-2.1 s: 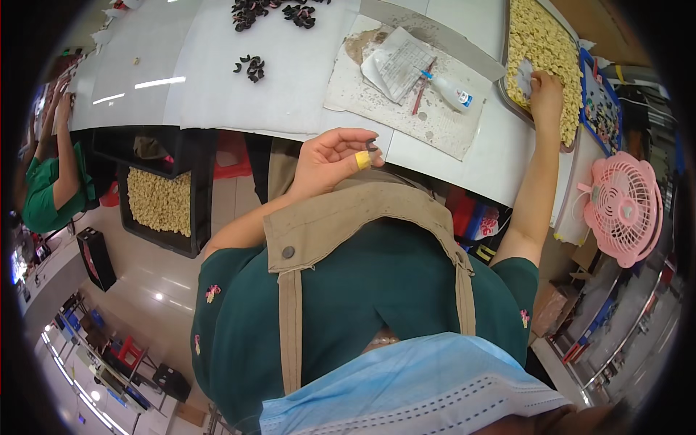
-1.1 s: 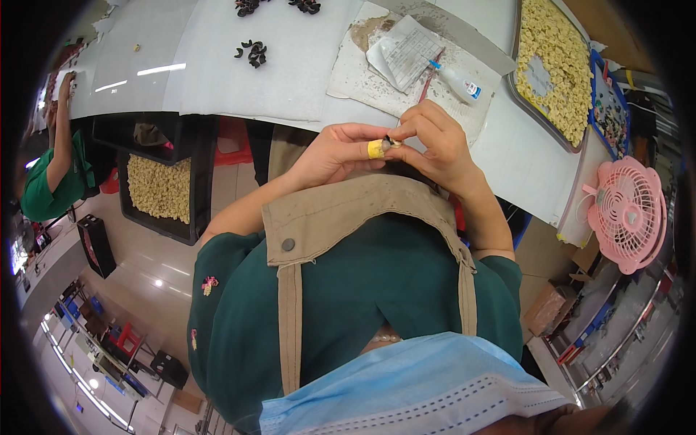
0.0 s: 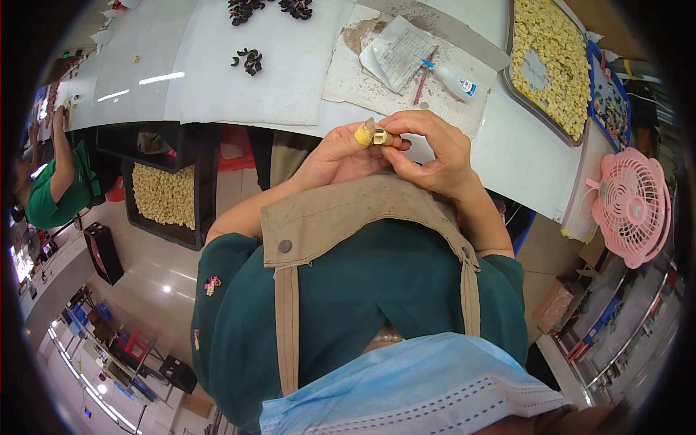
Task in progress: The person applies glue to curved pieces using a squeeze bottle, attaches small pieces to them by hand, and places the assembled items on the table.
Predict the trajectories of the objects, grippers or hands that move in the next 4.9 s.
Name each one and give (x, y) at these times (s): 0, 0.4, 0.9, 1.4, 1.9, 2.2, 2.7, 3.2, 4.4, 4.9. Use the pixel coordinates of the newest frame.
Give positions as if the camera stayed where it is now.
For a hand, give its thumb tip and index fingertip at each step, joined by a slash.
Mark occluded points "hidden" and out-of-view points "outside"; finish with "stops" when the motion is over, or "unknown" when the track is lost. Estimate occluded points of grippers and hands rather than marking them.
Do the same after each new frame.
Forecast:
white glue bottle with blue nozzle: (452, 80) (452, 80) (452, 80) (452, 80) (455, 82) (458, 110) (442, 162) (436, 162) (444, 153) (450, 84)
dark curved piece 1: (380, 134) (373, 131) (224, 65) (140, 48) stops
small cream piece 1: (380, 138) (373, 135) (225, 67) (141, 48) stops
dark curved piece 2: (235, 61) (235, 61) (235, 61) (231, 57) (316, 100) (381, 138) (380, 137) (382, 138) (379, 135) (368, 127)
left hand: (362, 127)/(396, 131) (354, 127)/(380, 125) (159, 57)/(150, 53) (228, 62)/(228, 50) (312, 103)/(319, 86) (374, 146)/(380, 127) (374, 147)/(379, 127) (374, 149)/(381, 127) (371, 147)/(379, 126) (360, 137)/(368, 116)
right hand: (391, 142)/(395, 126) (381, 141)/(387, 123) (427, 117)/(431, 108) (439, 113)/(444, 107) (457, 91)/(470, 79) (455, 117)/(464, 110) (434, 157)/(448, 156) (423, 158)/(440, 156) (443, 147)/(454, 148) (533, 69)/(536, 69)

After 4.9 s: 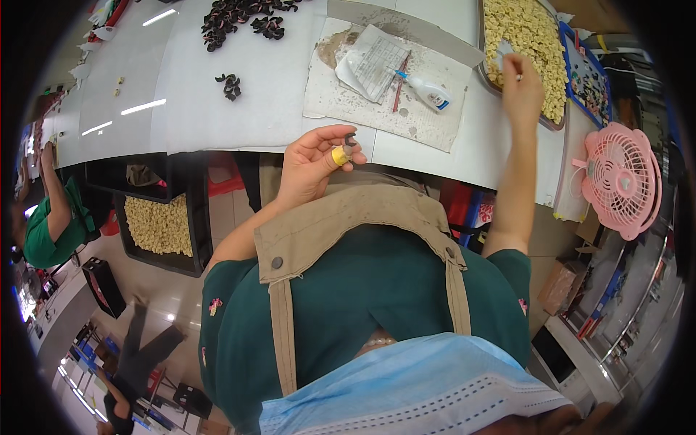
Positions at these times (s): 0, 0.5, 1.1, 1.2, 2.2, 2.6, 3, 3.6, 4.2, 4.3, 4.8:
dark curved piece 2: (350, 140) (357, 139) (367, 141) (368, 141) (371, 161) (367, 157) (366, 147) (221, 108) (135, 99) stops
small cream piece 2: hidden (499, 36) (376, 143) (375, 143) (372, 162) (368, 160) (366, 150) (223, 109) (134, 97) stops
left hand: (344, 151)/(349, 128) (349, 148)/(355, 130) (351, 149)/(364, 132) (349, 148)/(362, 133) (356, 170)/(371, 151) (355, 163)/(376, 150) (351, 149)/(377, 144) (141, 101)/(134, 98) (224, 73)/(231, 60) (221, 69)/(227, 56) (325, 112)/(330, 92)
right hand: (506, 60)/(508, 59) (505, 44)/(502, 34) (379, 146)/(372, 126) (377, 145)/(369, 129) (370, 170)/(370, 149) (372, 171)/(375, 146) (378, 156)/(376, 142) (413, 122)/(419, 100) (439, 93)/(439, 83) (445, 80)/(445, 69) (425, 86)/(432, 72)

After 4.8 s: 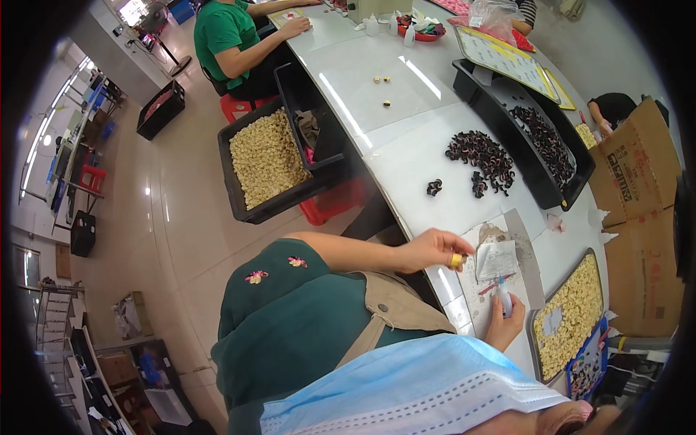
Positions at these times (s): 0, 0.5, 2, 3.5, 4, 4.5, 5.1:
white glue bottle with blue nozzle: (505, 299) (493, 319) (475, 334) (512, 297) stops
dark curved piece 3: (465, 258) (450, 291) (441, 294) (441, 288) (445, 294) (449, 300) (450, 309)
small cream piece 3: hidden hidden hidden hidden (524, 311) (457, 310) (452, 310)
left hand: (462, 260)/(472, 254) (449, 290)/(456, 285) (445, 296)/(454, 288) (446, 292)/(456, 283) (447, 294)/(456, 287) (449, 302)/(459, 295) (455, 306)/(462, 304)
right hand: (502, 298)/(512, 295) (489, 318)/(496, 319) (464, 329)/(476, 333) (550, 312)/(553, 311) (520, 317)/(526, 307) (463, 311)/(471, 310) (462, 313)/(470, 312)

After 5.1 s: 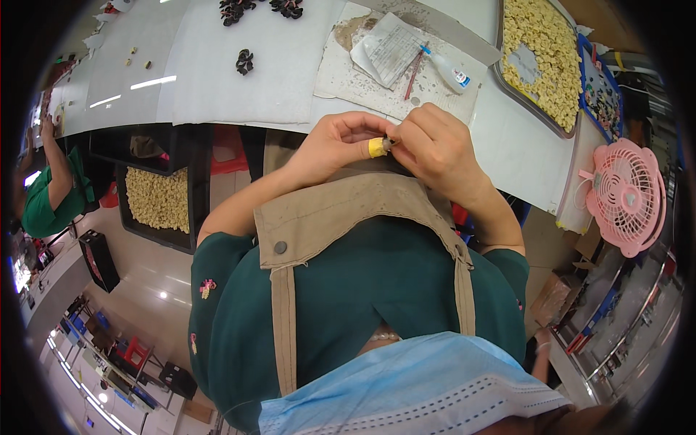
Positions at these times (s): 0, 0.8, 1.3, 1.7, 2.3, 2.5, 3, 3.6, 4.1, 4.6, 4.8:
white glue bottle with blue nozzle: (448, 70) (448, 70) (448, 70) (448, 70) (448, 70) (448, 70) (448, 70) (458, 66) (453, 98) (449, 137) (444, 151)
dark curved piece 3: (387, 144) (388, 150) (383, 131) (380, 124) (241, 73) (201, 65) (132, 60) stops
small cream piece 3: (391, 142) (389, 154) (383, 135) (380, 128) (242, 75) (202, 67) (133, 60) stops
dark curved piece 4: hidden hidden hidden hidden hidden hidden hidden hidden (389, 104) (374, 127) (374, 132)
left hand: (382, 144)/(391, 130) (388, 154)/(399, 139) (374, 128)/(400, 131) (366, 121)/(393, 121) (159, 68)/(153, 64) (144, 67)/(136, 63) (251, 72)/(250, 68) (359, 96)/(364, 83) (385, 110)/(387, 98) (370, 137)/(374, 118) (370, 142)/(372, 120)
right hand: (399, 141)/(405, 137) (393, 158)/(396, 138) (396, 138)/(400, 121) (392, 131)/(395, 115) (428, 100)/(441, 80) (433, 98)/(440, 83) (457, 91)/(461, 79) (459, 78)/(464, 71) (449, 104)/(450, 90) (449, 142)/(455, 132) (440, 153)/(453, 148)

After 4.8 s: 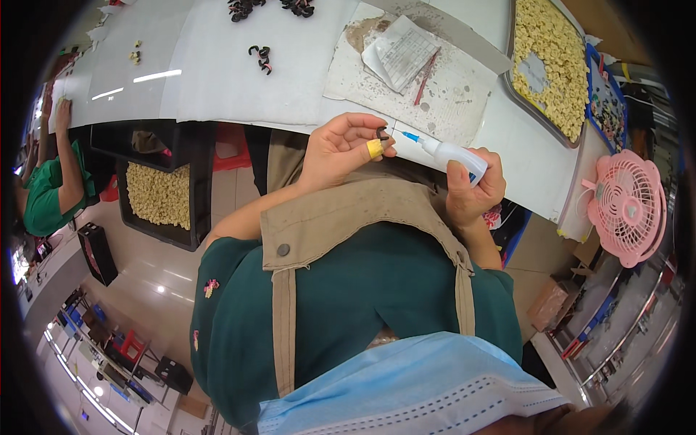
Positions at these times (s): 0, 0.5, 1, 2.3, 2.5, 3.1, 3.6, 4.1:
white glue bottle with blue nozzle: (455, 158) (442, 155) (444, 155) (461, 95) (454, 81) stops
dark curved piece 4: (383, 134) (383, 131) (383, 130) (377, 127) (371, 118) (385, 103) (402, 93) (420, 93)
small cream piece 4: hidden hidden hidden hidden hidden hidden (507, 79) (422, 97)
left hand: (378, 144)/(382, 121) (376, 143)/(382, 121) (378, 143)/(382, 121) (372, 138)/(376, 116) (368, 131)/(370, 109) (381, 112)/(382, 91) (396, 102)/(401, 87) (400, 99)/(412, 92)
right hand: (450, 159)/(463, 154) (430, 159)/(448, 153) (432, 157)/(450, 153) (466, 100)/(474, 96) (467, 83)/(474, 80) (546, 91)/(545, 85) (496, 93)/(501, 71) (422, 109)/(426, 78)

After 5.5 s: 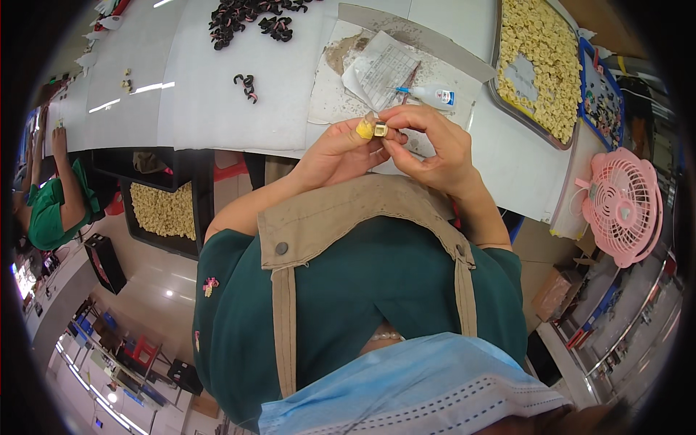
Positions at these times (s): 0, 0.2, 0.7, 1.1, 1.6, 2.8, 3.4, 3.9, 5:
white glue bottle with blue nozzle: (433, 97) (433, 97) (433, 97) (433, 97) (433, 97) (435, 149) (436, 148) (434, 154) (431, 95)
dark curved piece 4: (381, 126) (384, 126) (207, 82) (131, 81) (131, 81) hidden hidden hidden hidden
small cream piece 4: (381, 130) (384, 130) (209, 82) (133, 78) (133, 78) hidden hidden hidden hidden
dark curved piece 5: (238, 78) (238, 78) (238, 78) (238, 78) (225, 72) (370, 124) (372, 125) (371, 123) (368, 118)
left hand: (363, 123)/(395, 125) (367, 121)/(398, 122) (219, 71)/(214, 62) (185, 76)/(190, 58) (229, 81)/(230, 69) (364, 136)/(369, 114) (365, 139)/(371, 116) (365, 138)/(370, 114) (361, 130)/(372, 110)
right hand: (392, 139)/(395, 121) (396, 138)/(399, 121) (404, 135)/(421, 99) (424, 117)/(428, 105) (452, 96)/(456, 84) (419, 151)/(437, 142) (423, 150)/(436, 142) (420, 155)/(434, 147) (545, 83)/(547, 80)

